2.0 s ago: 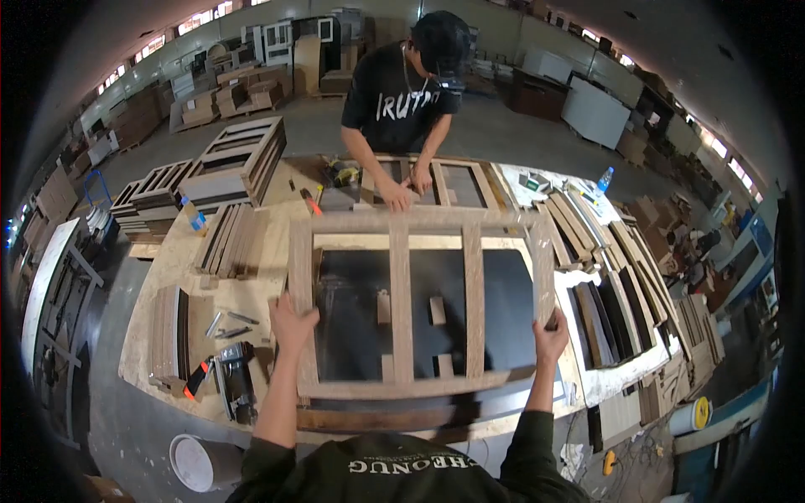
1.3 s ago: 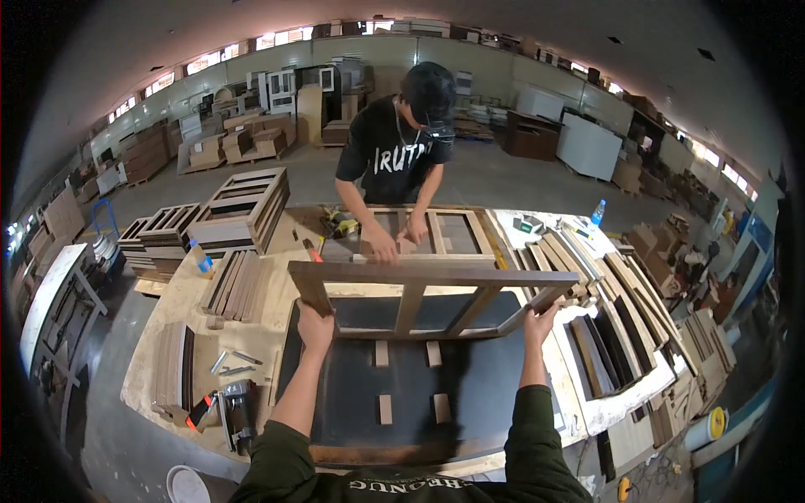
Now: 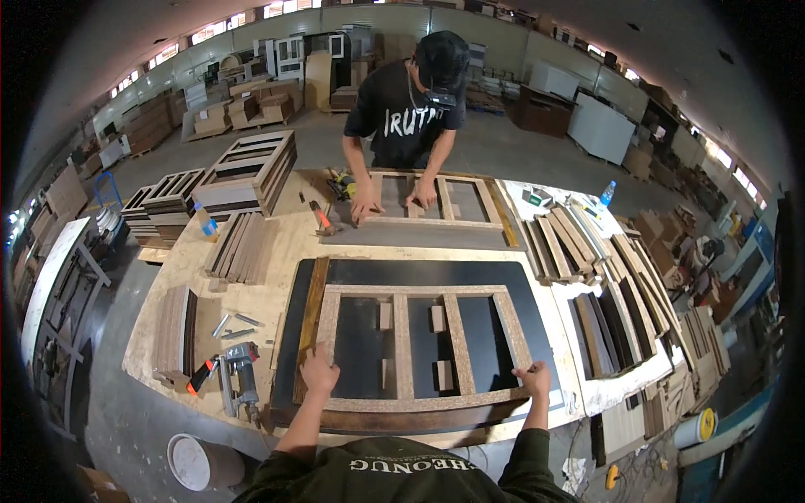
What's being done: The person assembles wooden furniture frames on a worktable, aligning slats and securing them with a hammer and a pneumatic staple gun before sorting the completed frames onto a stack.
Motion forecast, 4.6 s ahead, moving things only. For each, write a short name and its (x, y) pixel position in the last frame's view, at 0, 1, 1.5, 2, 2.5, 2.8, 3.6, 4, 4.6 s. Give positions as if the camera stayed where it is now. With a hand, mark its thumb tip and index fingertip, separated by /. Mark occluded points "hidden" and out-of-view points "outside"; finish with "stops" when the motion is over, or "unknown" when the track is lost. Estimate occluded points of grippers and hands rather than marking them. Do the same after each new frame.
left hand: (334, 368)/(321, 343) (329, 366)/(322, 345) (331, 371)/(323, 353) (333, 374)/(316, 351) (331, 380)/(304, 357) (321, 388)/(303, 360) (321, 386)/(303, 360) (326, 372)/(306, 344) (328, 378)/(311, 348)
right hand: (513, 373)/(531, 369) (510, 372)/(523, 370) (511, 375)/(525, 374) (515, 377)/(529, 376) (519, 365)/(528, 366) (518, 358)/(521, 357) (519, 364)/(525, 359) (502, 343)/(522, 327) (514, 350)/(529, 333)

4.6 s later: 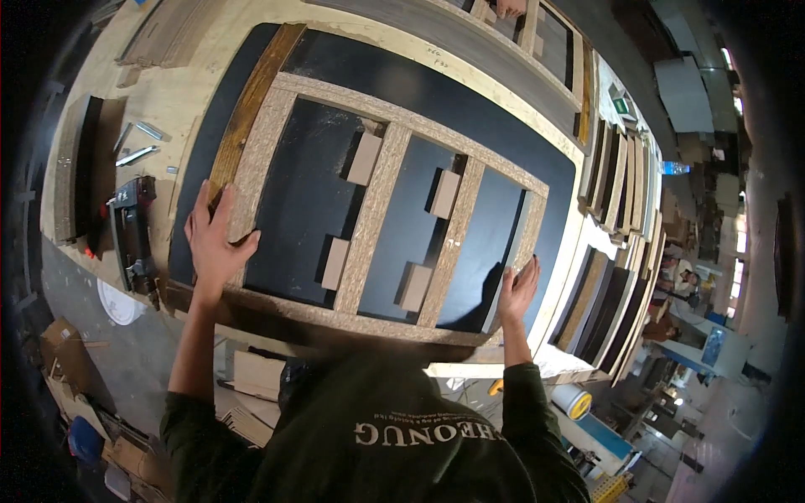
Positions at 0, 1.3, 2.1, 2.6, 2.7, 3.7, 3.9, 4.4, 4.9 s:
wooden frame with two cross slats: (398, 220) (395, 223) (397, 222) (398, 218) (403, 220) (395, 218) (394, 204) stops
left hand: (249, 233)/(229, 185) (261, 226)/(238, 179) (361, 227)/(361, 186) (325, 175)/(320, 149) (291, 182)/(259, 142) (257, 226)/(227, 182) (280, 204)/(246, 155) (377, 181)/(371, 148) (413, 279)/(425, 256)
right hand: (508, 268)/(534, 258) (486, 263)/(522, 253) (423, 252)/(466, 234) (427, 252)/(471, 238) (458, 260)/(493, 248) (511, 275)/(512, 271) stops

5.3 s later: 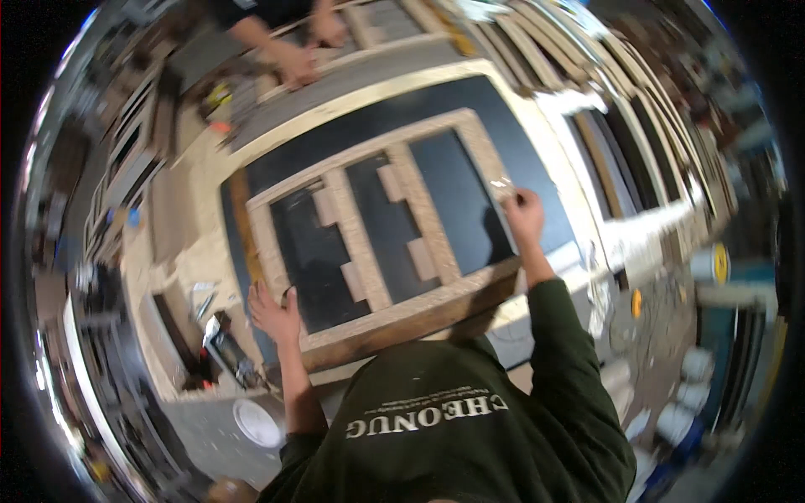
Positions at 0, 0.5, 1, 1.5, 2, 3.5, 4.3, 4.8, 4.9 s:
wooden frame with two cross slats: (380, 231) (412, 211) (410, 207) (411, 213) (394, 223) (379, 228) stops
claw hammer with orange handle: (220, 128) (220, 128) (220, 128) (220, 128) (220, 128) (220, 128) (225, 127) (217, 139) (213, 146)
left hand: (288, 291)/(260, 281) (255, 323)/(239, 323) (257, 337)/(232, 340) (288, 310)/(262, 300) (318, 300)/(290, 283) (310, 305)/(274, 292) (233, 137)/(227, 126) (235, 158)/(238, 144) (227, 161)/(226, 146)
right hand: (510, 198)/(516, 194) (527, 190)/(528, 189) (524, 190)/(526, 186) (518, 193)/(523, 193) (513, 194)/(522, 193) (357, 227)/(373, 179) (344, 230)/(369, 181) (343, 228)/(365, 179) (342, 227)/(362, 178)

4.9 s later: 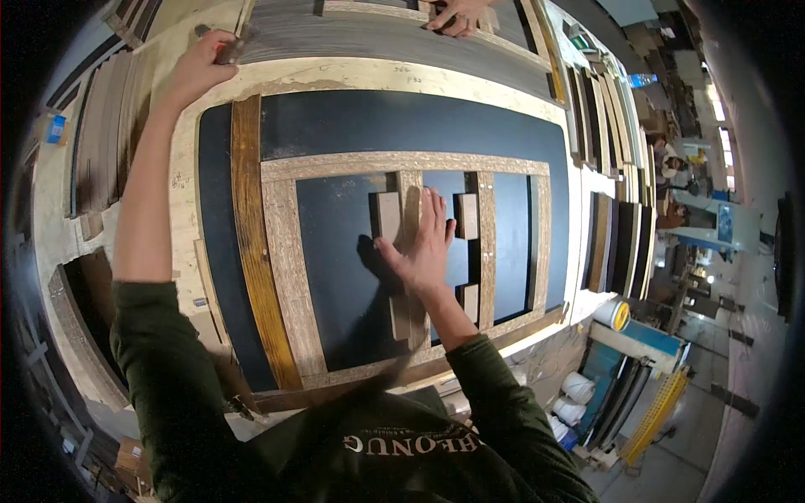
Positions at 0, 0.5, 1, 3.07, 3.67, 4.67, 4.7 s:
wooden frame with two cross slats: (425, 262) (425, 262) (425, 262) (404, 230) (411, 222) (414, 240) (414, 242)
claw hammer with orange handle: (219, 43) (216, 237) (405, 323) (340, 268) (356, 256) (352, 272) (354, 272)
left hand: (225, 74)/(233, 48) (54, 322)/(35, 228) (368, 306)/(387, 281) (331, 241)/(334, 236) (363, 228)/(359, 233) (356, 246)/(347, 247) (355, 247)/(345, 248)
right hand: (382, 240)/(430, 191) (396, 218)/(419, 184) (393, 331)/(381, 325) (399, 220)/(400, 192) (410, 217)/(415, 187) (398, 226)/(406, 194) (398, 226)/(405, 194)

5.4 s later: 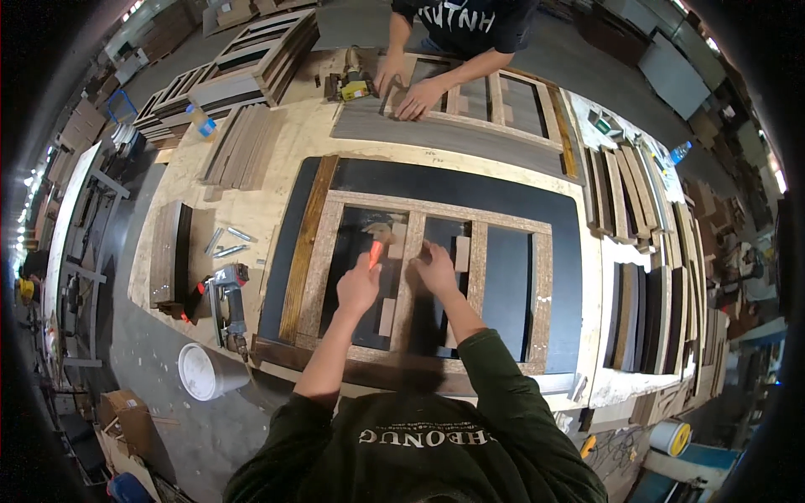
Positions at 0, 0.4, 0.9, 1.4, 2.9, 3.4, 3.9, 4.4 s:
claw hammer with orange handle: (374, 257) (297, 254) (317, 268) (472, 242) (301, 160) (297, 155) (301, 162) (289, 176)
left hand: (378, 267)/(367, 259) (304, 269)/(294, 255) (325, 274)/(321, 257) (471, 254)/(480, 237) (312, 154)/(312, 160) (303, 172)/(292, 171) (301, 185)/(289, 188) (281, 197)/(291, 200)
right hand: (415, 261)/(424, 240) (412, 261)/(423, 240) (542, 272)/(553, 265) (537, 285)/(539, 280) (541, 288)/(542, 286) (546, 294)/(546, 290) (553, 294)/(552, 292) (554, 293)/(553, 293)

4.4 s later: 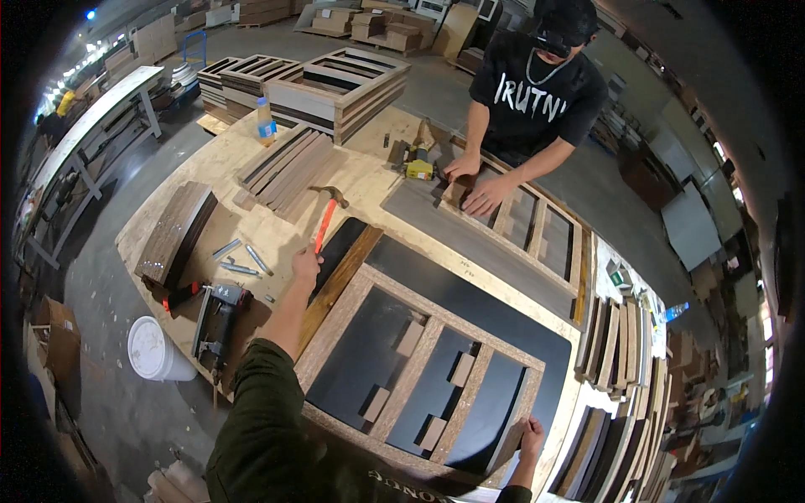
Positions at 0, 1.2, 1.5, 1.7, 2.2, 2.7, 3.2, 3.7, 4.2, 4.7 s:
claw hammer with orange handle: (324, 224) (336, 197) stops
left hand: (311, 242)/(318, 249) (322, 364)/(308, 329) (321, 361)/(308, 328) (301, 354)/(296, 331) (329, 354)/(315, 320) (333, 359)/(322, 321) (326, 360)/(319, 324) (319, 353)/(316, 318) (316, 357)/(312, 322) (327, 361)/(321, 324)
right hand: (525, 420)/(524, 420) (525, 417)/(524, 416) (523, 417)/(526, 413) (491, 428)/(516, 418) (419, 410)/(446, 397) (452, 423)/(477, 419) (459, 432)/(477, 426) (500, 454)/(507, 458) (495, 456)/(508, 461) (503, 452)/(510, 459)

